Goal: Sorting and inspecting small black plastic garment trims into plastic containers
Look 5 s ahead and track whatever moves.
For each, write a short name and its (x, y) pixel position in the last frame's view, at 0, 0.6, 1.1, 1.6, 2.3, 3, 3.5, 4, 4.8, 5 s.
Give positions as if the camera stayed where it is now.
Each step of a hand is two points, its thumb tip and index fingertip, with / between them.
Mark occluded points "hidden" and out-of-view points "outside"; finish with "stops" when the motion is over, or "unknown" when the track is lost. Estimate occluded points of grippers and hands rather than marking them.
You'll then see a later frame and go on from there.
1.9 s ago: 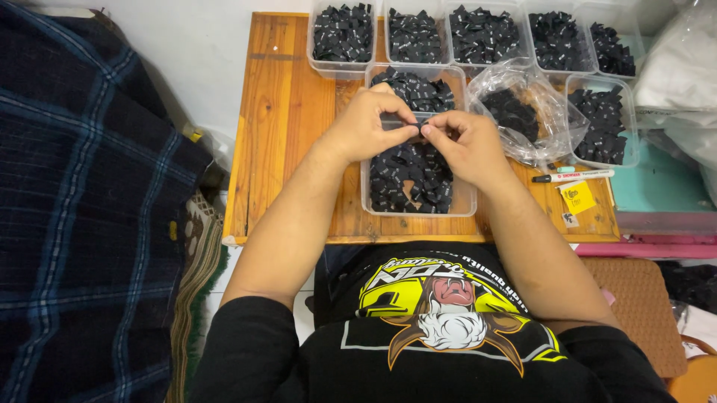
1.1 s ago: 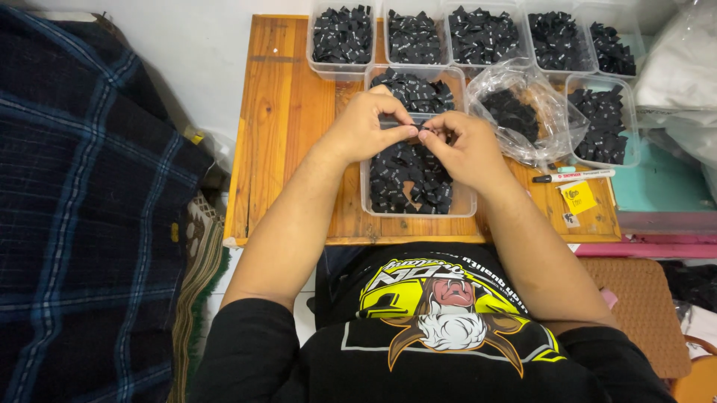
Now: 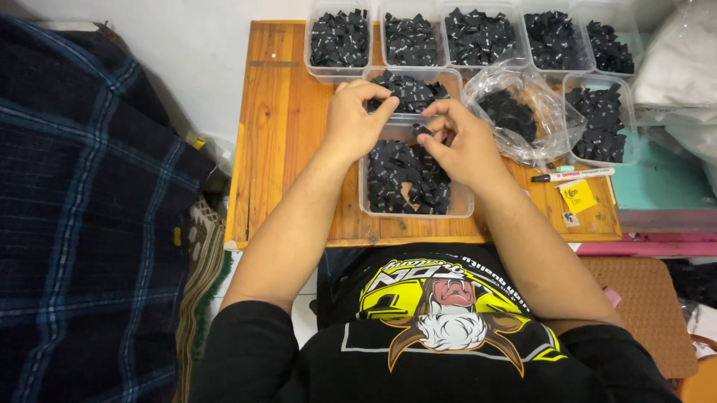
small black garment trim: hidden hidden hidden hidden hidden (408, 141) (418, 141) (422, 135) hidden hidden
left hand: (396, 100)/(393, 98) (418, 125)/(418, 117) (409, 136)/(416, 121) (412, 134)/(415, 125) (402, 94)/(409, 89) (402, 141)/(408, 140) (411, 144)/(416, 136) (414, 141)/(416, 137) (408, 103)/(411, 100) (407, 99)/(411, 94)
right hand: (421, 139)/(423, 114) (422, 138)/(431, 110) (421, 137)/(426, 116) (418, 135)/(418, 135) (415, 168)/(421, 153) (415, 155)/(413, 148) (425, 142)/(427, 127) (421, 145)/(426, 122) (413, 178)/(417, 172) (413, 171)/(419, 167)

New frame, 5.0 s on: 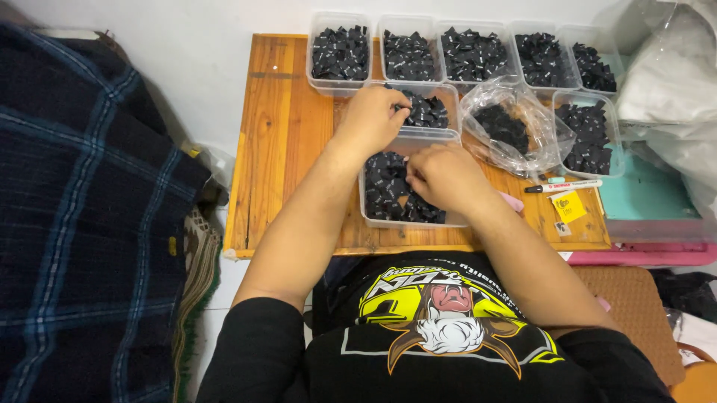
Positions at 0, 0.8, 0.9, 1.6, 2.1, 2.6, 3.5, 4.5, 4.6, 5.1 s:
small black garment trim: hidden (407, 159) (411, 160) (414, 138) (418, 134) (421, 133) (417, 144) hidden hidden hidden
left hand: (404, 113)/(408, 108) (401, 170)/(408, 158) (403, 173)/(409, 159) (413, 143)/(414, 137) (412, 131)/(410, 138) (414, 133)/(421, 130) (416, 147)/(420, 136) (420, 127)/(424, 124) (414, 143)/(422, 139) (405, 130)/(415, 124)
right hand: (410, 182)/(415, 178) (412, 178)/(418, 168) (415, 174)/(424, 162) (420, 159)/(421, 130) (422, 144)/(424, 126) (426, 138)/(426, 136) (420, 149)/(423, 147) (408, 176)/(412, 170) (411, 170)/(415, 164) (412, 156)/(417, 143)

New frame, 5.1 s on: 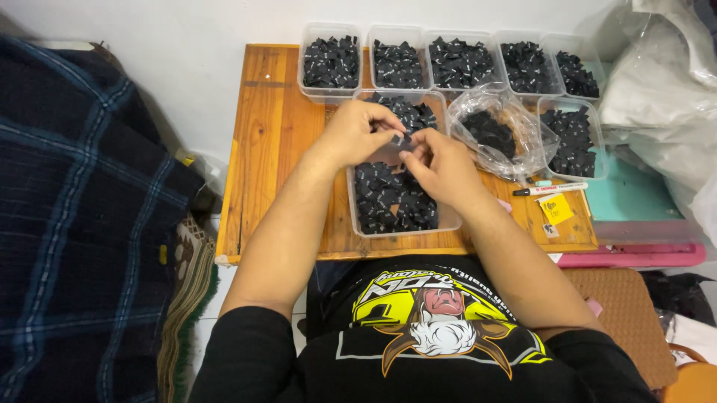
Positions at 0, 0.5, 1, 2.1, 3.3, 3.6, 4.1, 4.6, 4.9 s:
small black garment trim: hidden hidden hidden (408, 145) (401, 121) hidden hidden hidden hidden
small black garment trim: hidden hidden hidden hidden hidden (411, 150) (407, 136) (406, 123) hidden
left hand: (396, 134)/(405, 127) (399, 135)/(403, 130) (397, 128)/(407, 124) (405, 148)/(405, 141) (400, 125)/(404, 119) (406, 158)/(410, 141) (405, 134)/(409, 129) (400, 126)/(405, 119) (396, 125)/(403, 123)
right hand: (404, 159)/(408, 147) (408, 160)/(406, 156) (398, 195)/(405, 182) (411, 146)/(408, 138) (399, 182)/(404, 177) (409, 160)/(415, 147) (395, 179)/(404, 163) (405, 195)/(408, 179) (403, 181)/(404, 173)

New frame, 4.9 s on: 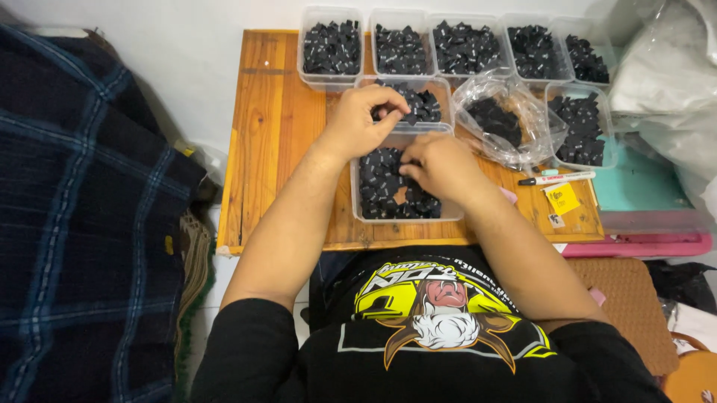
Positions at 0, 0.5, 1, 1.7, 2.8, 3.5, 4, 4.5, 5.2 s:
small black garment trim: hidden (407, 141) (413, 144) (411, 139) (411, 132) (411, 131) (395, 96) hidden hidden
left hand: (400, 113)/(407, 111) (401, 144)/(404, 136) (406, 147)/(404, 137) (405, 152)/(407, 136) (406, 136)/(412, 117) (409, 137)/(410, 131) (393, 102)/(397, 96) (404, 137)/(408, 124) (406, 134)/(406, 125)
right hand: (406, 171)/(408, 163) (407, 151)/(413, 142) (405, 156)/(414, 149) (408, 143)/(417, 145) (408, 144)/(415, 135) (413, 137)/(413, 135) (404, 185)/(400, 160) (407, 151)/(408, 142) (400, 157)/(414, 156)

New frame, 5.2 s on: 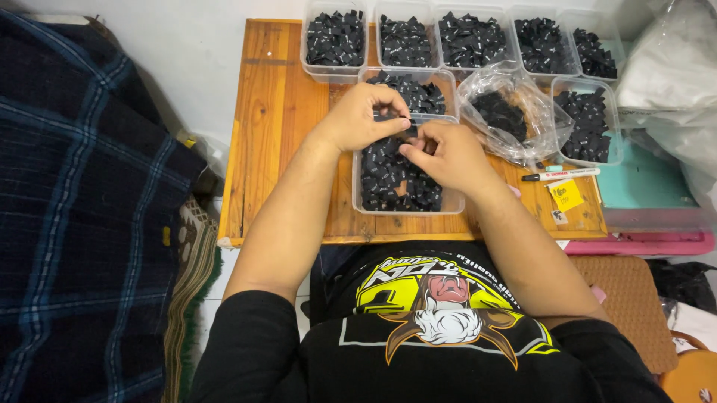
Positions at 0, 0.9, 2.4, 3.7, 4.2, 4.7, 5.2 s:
small black garment trim: (409, 131) (392, 85) hidden hidden hidden hidden hidden
small black garment trim: hidden hidden (412, 125) (412, 130) (410, 133) (393, 86) hidden
left hand: (410, 128)/(410, 119) (391, 88)/(391, 91) (404, 125)/(412, 110) (406, 136)/(411, 126) (408, 129)/(412, 120) (390, 89)/(395, 88) (400, 102)/(407, 99)
right hand: (403, 151)/(418, 150) (408, 172)/(412, 165) (412, 139)/(418, 137) (414, 138)/(410, 136) (409, 146)/(414, 137) (403, 168)/(412, 160) (408, 160)/(411, 162)

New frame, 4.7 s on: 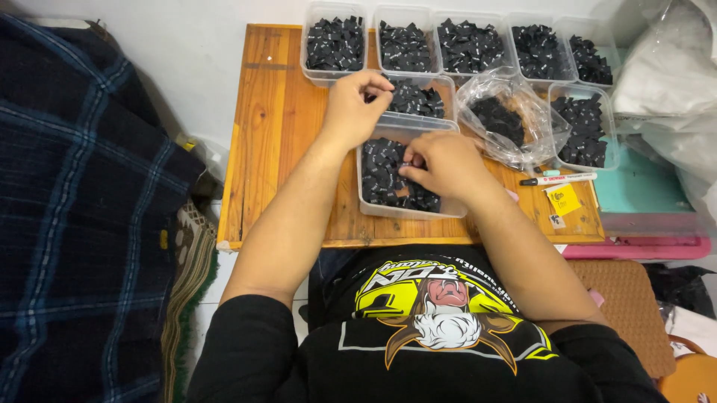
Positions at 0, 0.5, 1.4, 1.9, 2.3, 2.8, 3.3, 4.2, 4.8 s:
small black garment trim: hidden hidden (412, 138) (412, 137) (409, 119) (406, 121) hidden hidden hidden
small black garment trim: hidden hidden hidden hidden hidden hidden (406, 133) (409, 116) hidden
left hand: (389, 94)/(394, 92) (400, 106)/(406, 104) (411, 151)/(409, 134) (413, 148)/(411, 134) (406, 125)/(415, 114) (405, 121)/(410, 116) (405, 129)/(409, 124) (405, 112)/(412, 106) (380, 96)/(394, 82)
right hand: (402, 172)/(411, 164) (407, 164)/(410, 166) (418, 135)/(425, 120) (417, 139)/(419, 112) (402, 166)/(407, 148) (409, 176)/(412, 164) (412, 144)/(412, 137) (400, 160)/(414, 145) (403, 174)/(408, 161)

